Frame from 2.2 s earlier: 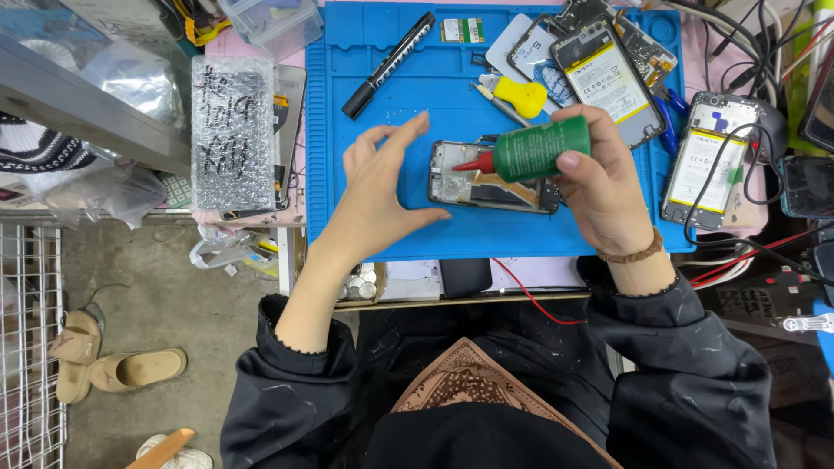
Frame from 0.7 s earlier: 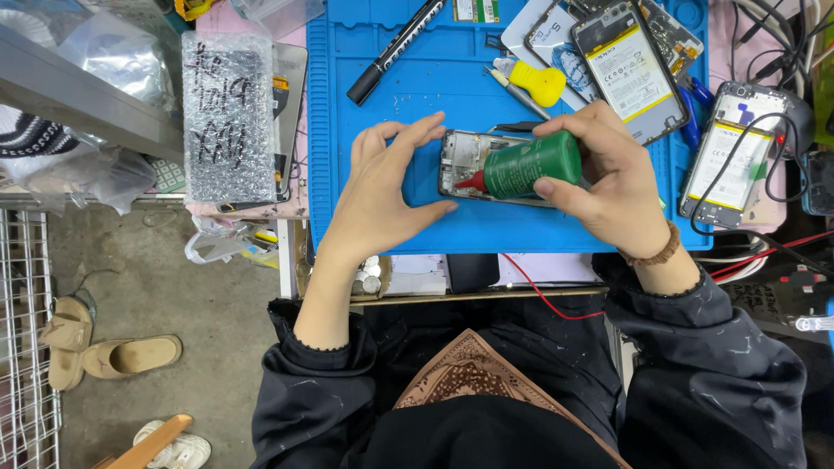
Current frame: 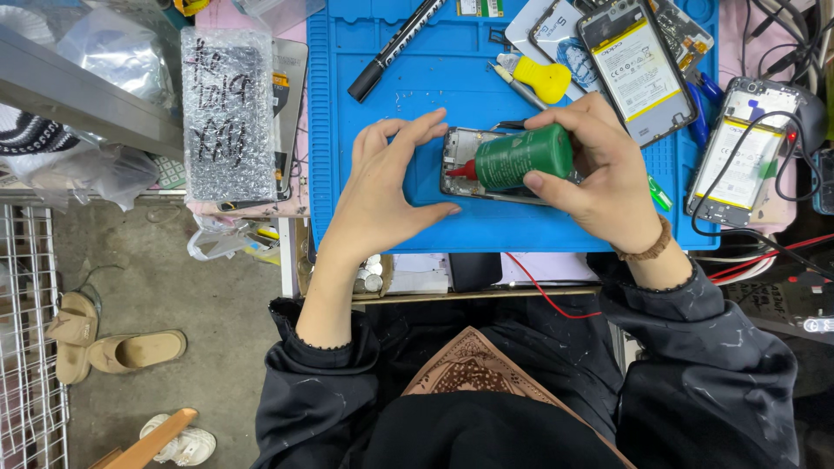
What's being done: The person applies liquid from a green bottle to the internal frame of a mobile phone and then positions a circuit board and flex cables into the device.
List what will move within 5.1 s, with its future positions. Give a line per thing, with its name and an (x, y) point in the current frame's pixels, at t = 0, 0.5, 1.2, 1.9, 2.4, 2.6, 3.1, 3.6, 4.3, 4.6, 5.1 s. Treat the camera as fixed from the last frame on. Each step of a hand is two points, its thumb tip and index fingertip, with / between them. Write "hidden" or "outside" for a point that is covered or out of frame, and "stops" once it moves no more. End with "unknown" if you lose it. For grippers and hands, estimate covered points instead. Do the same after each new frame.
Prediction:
green squeeze bottle with red nozzle: (521, 158) (575, 130) (554, 125) (537, 136) (545, 134) (557, 109) (545, 145) (530, 153) (537, 164) (528, 157) (541, 166)
left hand: (451, 217)/(439, 109) (452, 215)/(440, 109) (449, 213)/(437, 108) (448, 206)/(436, 107) (446, 208)/(431, 108) (453, 200)/(428, 106) (450, 223)/(421, 104) (445, 218)/(422, 103) (446, 214)/(421, 106) stops
right hand: (527, 183)/(532, 126) (594, 136)/(597, 101) (559, 141)/(571, 98) (545, 153)/(553, 107) (561, 147)/(568, 105) (597, 115)/(575, 87) (569, 150)/(571, 109) (541, 160)/(546, 111) (548, 171)/(557, 125) (541, 166)/(550, 119) (548, 176)/(562, 127)

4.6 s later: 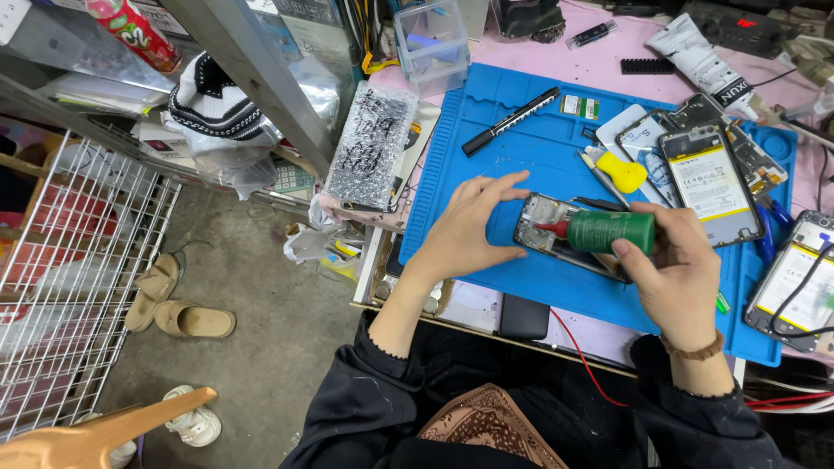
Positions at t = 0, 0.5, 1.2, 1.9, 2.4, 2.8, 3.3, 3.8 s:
green squeeze bottle with red nozzle: (607, 232) (617, 241) (632, 243) (472, 91) (499, 67) (499, 78) (505, 86) (511, 73)
green toothbrush: (721, 302) (721, 302) (721, 302) (721, 302) (736, 277) (694, 262) (624, 265) (627, 263)
left hand: (522, 258)/(526, 172) (519, 260)/(526, 173) (594, 293)/(589, 198) (484, 110)/(462, 63) (514, 75)/(501, 46) (513, 87)/(487, 46) (523, 85)/(502, 70) unknown
right hand: (617, 245)/(633, 208) (622, 253)/(642, 215) (675, 263)/(643, 233) (741, 298)/(742, 287) (720, 290)/(722, 272) (687, 282)/(693, 268) (617, 289)/(623, 273) (613, 290)/(617, 268)

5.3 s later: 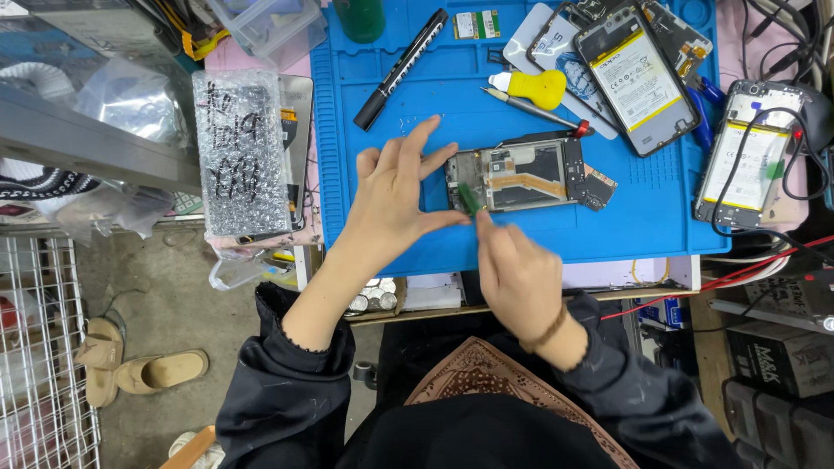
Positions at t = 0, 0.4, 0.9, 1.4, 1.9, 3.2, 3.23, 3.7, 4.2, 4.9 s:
green toothbrush: (478, 215) (481, 226) (492, 207) (486, 178) (490, 219) (480, 183) (475, 196) (487, 220) (471, 214) (478, 214)
phone internal frame with orange flex cable: (515, 175) (517, 181) (515, 184) stops
left hand: (466, 227)/(434, 123) (465, 229)/(430, 121) (464, 229)/(434, 135) (464, 228)/(438, 141) stops
right hand: (488, 237)/(484, 222) (484, 242)/(480, 222) (499, 231)/(494, 210) (491, 212)/(489, 189) (496, 231)/(493, 216) (487, 218)/(484, 199) (485, 225)/(482, 204) (494, 239)/(485, 221) (487, 229)/(480, 214) (498, 232)/(487, 216)

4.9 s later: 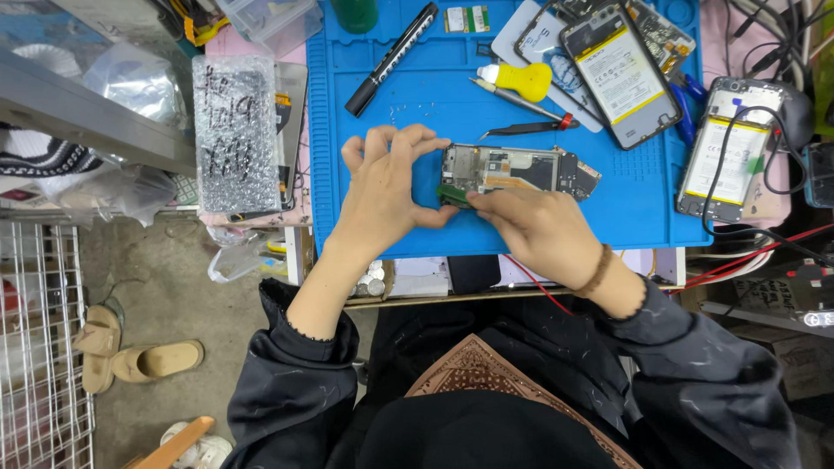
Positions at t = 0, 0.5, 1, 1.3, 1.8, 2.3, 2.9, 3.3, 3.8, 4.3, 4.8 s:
green toothbrush: (469, 201) (482, 208) (465, 186) (466, 193) (485, 205) (479, 200) (468, 209) (474, 210) (474, 207) (466, 182) (487, 189)
right hand: (488, 218)/(477, 203) (506, 219)/(489, 206) (492, 194)/(478, 189) (491, 201)/(478, 194) (502, 211)/(494, 202) (501, 206)/(485, 195) (489, 219)/(476, 213) (493, 218)/(477, 210) (494, 218)/(483, 211) (492, 199)/(479, 191) (507, 200)/(494, 191)

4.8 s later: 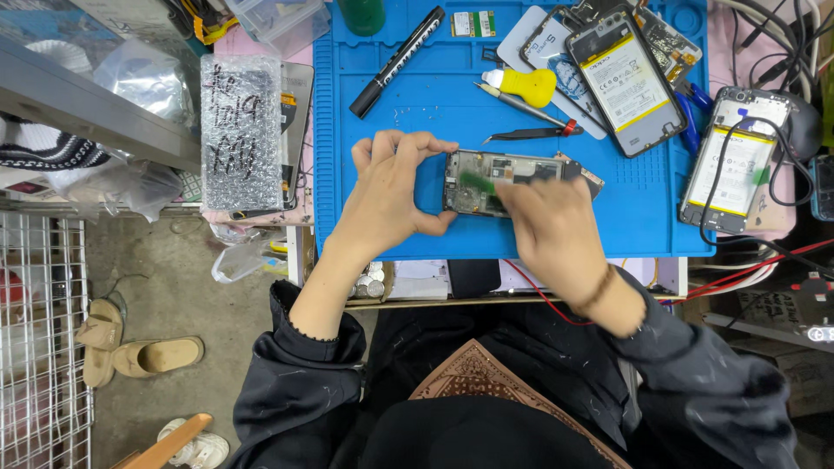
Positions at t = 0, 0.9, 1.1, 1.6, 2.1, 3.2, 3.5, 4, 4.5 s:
green toothbrush: (493, 190) (489, 215) (485, 176) (484, 193) (489, 217) (484, 214) (488, 213) (482, 205) (490, 185)
phone internal frame with orange flex cable: (512, 185) (512, 183) (512, 175) (513, 168) (511, 178) stops
right hand: (512, 201)/(500, 192) (505, 228)/(496, 213) (498, 214)/(491, 191) (489, 219)/(489, 195) (494, 236)/(494, 219) (494, 240)/(488, 214) (499, 238)/(491, 211) (498, 231)/(488, 207) (510, 221)/(498, 195)

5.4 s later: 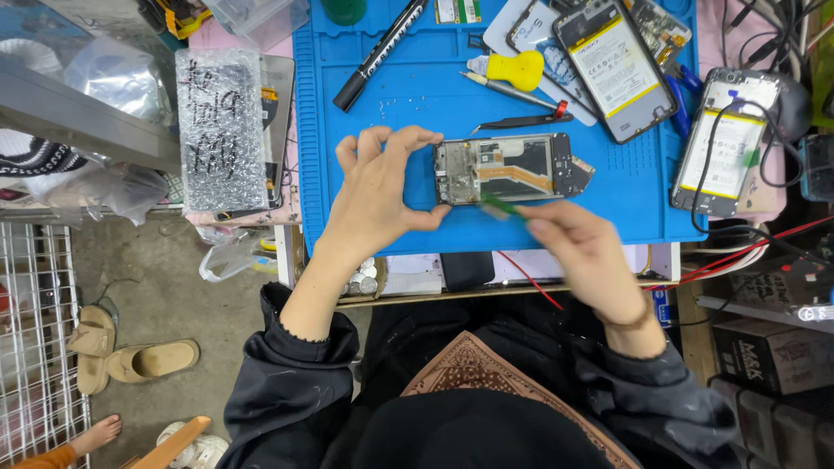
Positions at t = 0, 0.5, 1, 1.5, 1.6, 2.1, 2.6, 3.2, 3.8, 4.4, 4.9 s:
green squeeze bottle with red nozzle: (344, 9) (344, 9) outside (397, 19) (415, 65) (411, 123) (409, 121) (405, 134) (390, 145) (383, 144) (379, 138)
green toothbrush: (516, 212) (628, 190) (628, 161) (631, 164) (635, 166) (633, 170) stops
left hand: (443, 218)/(434, 140) (442, 208)/(440, 182) (362, 7)/outside (378, 43)/outside (384, 78)/(406, 27) (393, 129)/(425, 107) (393, 135)/(422, 110) (383, 145)/(416, 120) (376, 156)/(400, 137) (374, 155)/(395, 136) (362, 149)/(388, 129)
right hand: (538, 222)/(525, 209) (652, 193)/(630, 185) (649, 161)/(628, 157) (658, 162)/(631, 160) (662, 163)/(635, 160) (658, 168)/(633, 165) (654, 169)/(631, 165) (655, 169)/(631, 172) stops

